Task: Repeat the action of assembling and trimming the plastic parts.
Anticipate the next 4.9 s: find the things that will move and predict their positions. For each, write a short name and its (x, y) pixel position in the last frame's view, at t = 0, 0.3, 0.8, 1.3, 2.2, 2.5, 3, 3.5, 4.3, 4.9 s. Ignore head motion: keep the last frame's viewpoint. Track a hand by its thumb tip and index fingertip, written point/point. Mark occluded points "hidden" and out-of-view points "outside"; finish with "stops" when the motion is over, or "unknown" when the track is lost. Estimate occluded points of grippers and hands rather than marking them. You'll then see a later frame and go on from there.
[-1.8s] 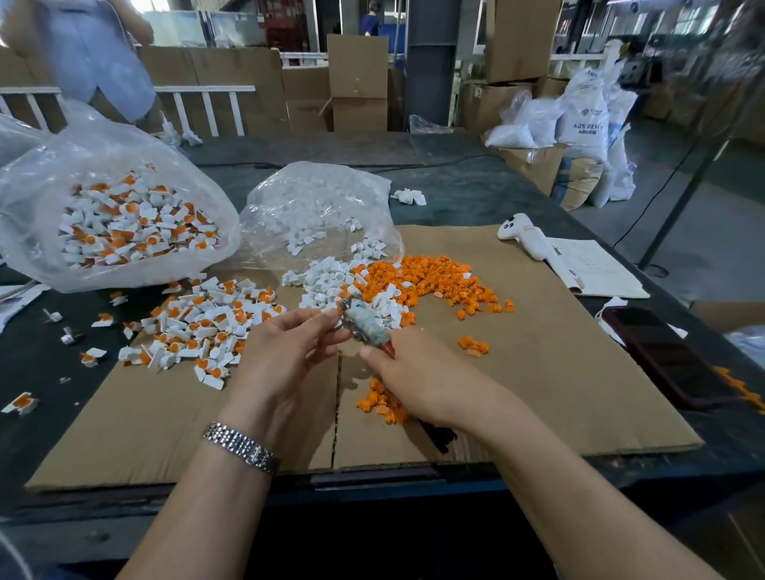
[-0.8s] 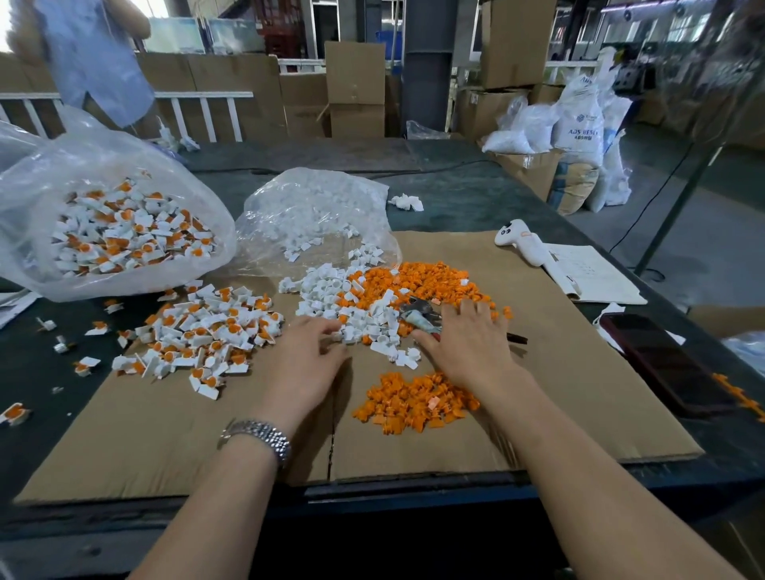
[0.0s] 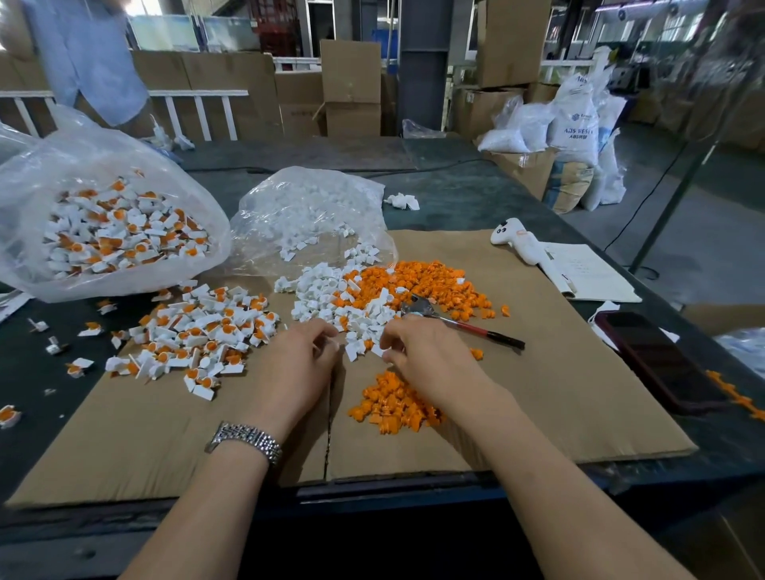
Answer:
red and black handled cutting pliers: (452, 323) (452, 323) (452, 323) (452, 323) (452, 323) (452, 323) (452, 323) (434, 325) (377, 332) (358, 339)
small white plastic part: hidden (330, 341) (324, 340) (327, 337) (324, 338) (328, 340) (331, 339) (333, 340) (330, 309) (330, 314)
small orange plastic part: hidden hidden hidden hidden (335, 338) (339, 338) (341, 342) (341, 342) (335, 306) (333, 310)
left hand: (331, 336)/(336, 329) (333, 344)/(335, 330) (322, 340)/(324, 331) (325, 341)/(337, 330) (322, 345)/(330, 329) (324, 338)/(329, 338) (335, 346)/(335, 342) (337, 344)/(335, 339) (328, 311)/(321, 309) (329, 317)/(321, 315)
right hand: (383, 348)/(383, 343) (381, 332)/(371, 328) (370, 320)/(372, 320) (370, 306)/(376, 307) (341, 345)/(331, 327) (342, 340)/(336, 324) (343, 343)/(338, 324) (426, 344)/(450, 322) (375, 349)/(383, 369) (339, 344)/(362, 365)

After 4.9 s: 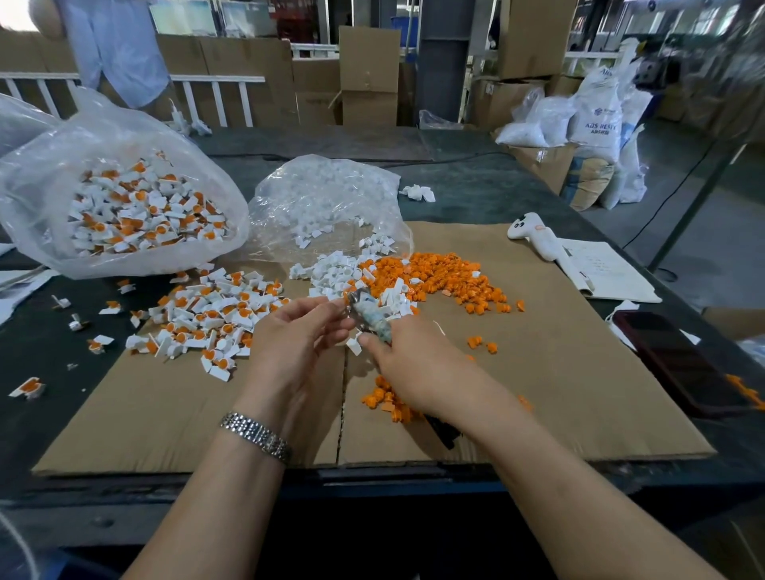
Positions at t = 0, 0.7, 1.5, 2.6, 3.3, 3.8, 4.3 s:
red and black handled cutting pliers: (379, 325) (461, 315) (486, 323) stops
left hand: (345, 304)/(337, 302) (355, 320)/(349, 318) (341, 331)/(345, 328) (347, 333)/(348, 322) (352, 337)/(355, 327) (357, 341)/(363, 322) (358, 330)/(360, 321)
right hand: (355, 331)/(377, 353) (442, 321)/(481, 312) (387, 374)/(401, 358) (382, 309)/(371, 301) (370, 319)/(364, 318) (374, 333)/(363, 317) (369, 328)/(365, 311)

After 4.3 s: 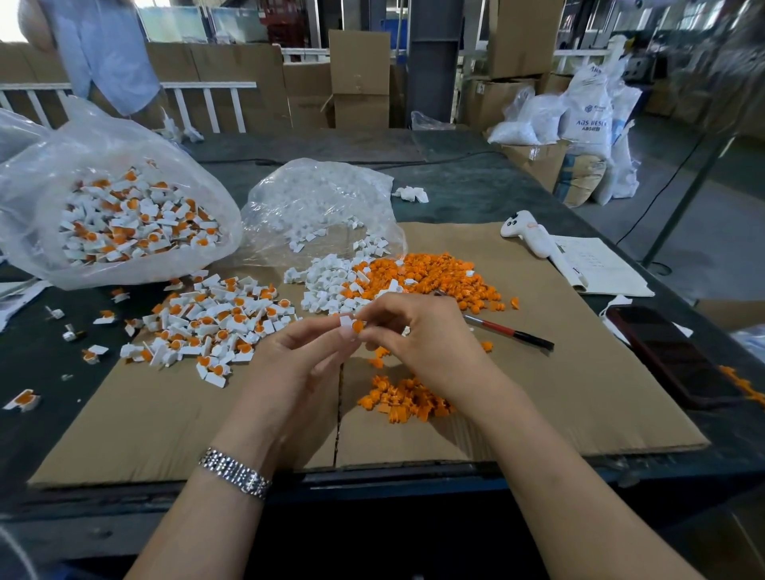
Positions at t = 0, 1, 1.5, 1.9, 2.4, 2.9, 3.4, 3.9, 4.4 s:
red and black handled cutting pliers: (478, 323) (455, 314) (390, 319) (375, 323) (431, 303) (453, 313) (479, 326) stops
small white plastic part: (347, 325) (344, 323) (343, 297) (342, 304) (286, 305) hidden hidden hidden hidden
small orange plastic part: (357, 326) (354, 325) (346, 295) (345, 298) (293, 302) hidden hidden hidden hidden
left hand: (351, 332)/(354, 323) (350, 332)/(352, 331) (344, 301)/(345, 302) (340, 307)/(337, 310) (286, 316)/(284, 309) (369, 324)/(363, 311) (364, 325)/(357, 323) (353, 336)/(356, 318) (367, 339)/(371, 313)
right hand: (363, 329)/(358, 313) (452, 330)/(471, 329) (379, 332)/(389, 355) (352, 329)/(376, 356) (411, 307)/(438, 316) (433, 320)/(475, 312) (365, 352)/(378, 349) (399, 312)/(386, 306) (379, 309)/(379, 313)

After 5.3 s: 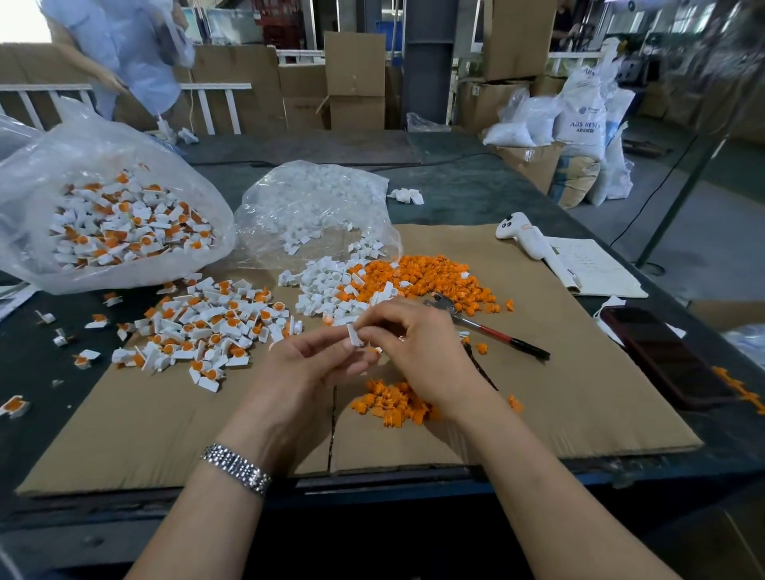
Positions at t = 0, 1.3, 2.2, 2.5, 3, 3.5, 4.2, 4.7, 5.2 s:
red and black handled cutting pliers: (470, 328) (470, 328) (460, 304) (398, 326) (367, 341) (365, 341) (452, 303) (443, 308) (461, 324)
small white plastic part: (354, 336) (341, 330) (334, 321) (329, 302) (324, 308) (327, 312) (240, 330) hidden hidden
small orange plastic part: hidden (352, 333) (342, 324) (339, 303) (331, 309) (336, 310) hidden hidden hidden
left hand: (354, 343)/(364, 328) (344, 337)/(348, 330) (338, 330)/(341, 322) (337, 308)/(337, 307) (326, 311)/(325, 309) (329, 317)/(328, 315) (256, 322)/(244, 302) (351, 326)/(343, 323) (337, 333)/(339, 323)
right hand: (365, 327)/(358, 324) (358, 336)/(351, 316) (455, 316)/(470, 328) (390, 343)/(395, 357) (351, 346)/(353, 365) (347, 344)/(364, 373) (428, 310)/(466, 316) (424, 315)/(455, 304) (372, 343)/(373, 341)

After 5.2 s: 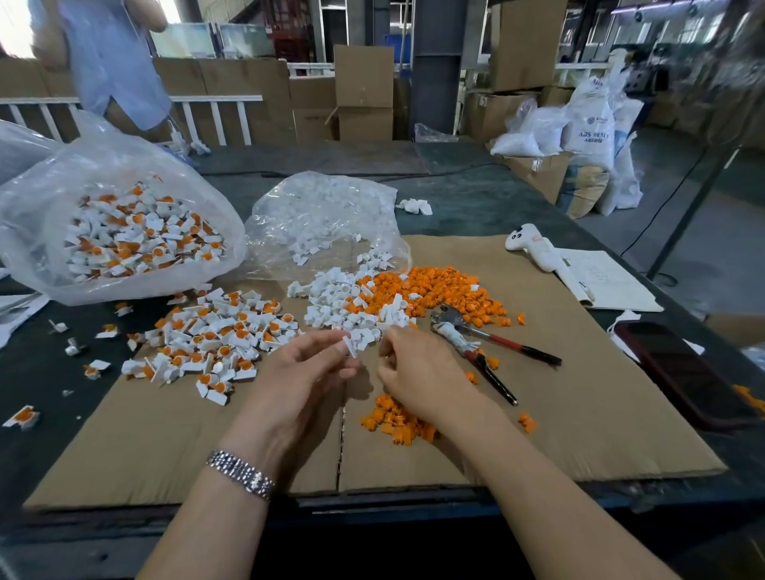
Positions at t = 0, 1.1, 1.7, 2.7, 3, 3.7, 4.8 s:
red and black handled cutting pliers: (473, 340) (473, 340) (473, 340) (465, 330) (450, 329) (380, 351) (472, 323)
small white plastic part: (350, 347) (349, 351) (355, 348) (349, 350) (346, 333) (342, 327) hidden
small orange plastic part: hidden (358, 349) (365, 352) (357, 351) (353, 332) (348, 325) hidden
left hand: (347, 347)/(349, 337) (342, 355)/(346, 346) (356, 353)/(360, 354) (355, 352)/(354, 350) (352, 335)/(350, 334) (342, 330)/(341, 332) (344, 323)/(340, 312)
right hand: (381, 357)/(383, 354) (360, 352)/(353, 338) (358, 360)/(360, 336) (466, 348)/(483, 345) (437, 344)/(442, 356) (358, 359)/(375, 389) (458, 328)/(493, 323)

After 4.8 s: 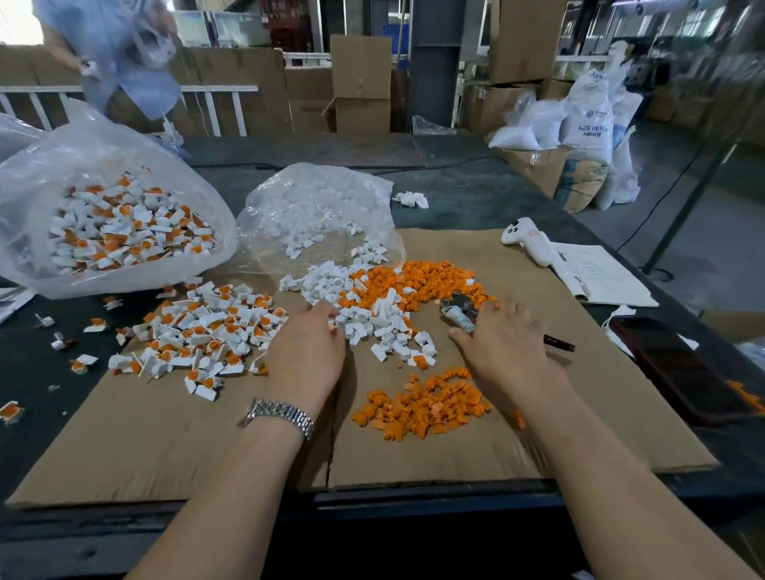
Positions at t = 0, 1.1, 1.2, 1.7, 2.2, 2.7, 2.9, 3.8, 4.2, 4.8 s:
red and black handled cutting pliers: (466, 318) (487, 331) (487, 331) (487, 331) (487, 331) (487, 331) (487, 331) (487, 331) (487, 331) (472, 318)
small orange plastic part: hidden (381, 340) (389, 337) (396, 338) (368, 330) (361, 334) (358, 336) (364, 346) (364, 348) (358, 340)
left hand: (337, 318)/(333, 307) (348, 323)/(352, 316) (354, 326)/(352, 313) (354, 332)/(355, 331) (354, 346)/(363, 330) (354, 348)/(362, 331) (347, 348)/(353, 330) (357, 347)/(355, 348) (358, 353)/(355, 352) (352, 342)/(351, 337)
right hand: (452, 323)/(488, 318) (388, 335)/(384, 338) (395, 333)/(391, 333) (403, 334)/(398, 333) (376, 323)/(374, 325) (363, 332)/(369, 338) (359, 338)/(363, 333) (364, 349)/(363, 335) (363, 353)/(359, 337) (472, 326)/(492, 327)

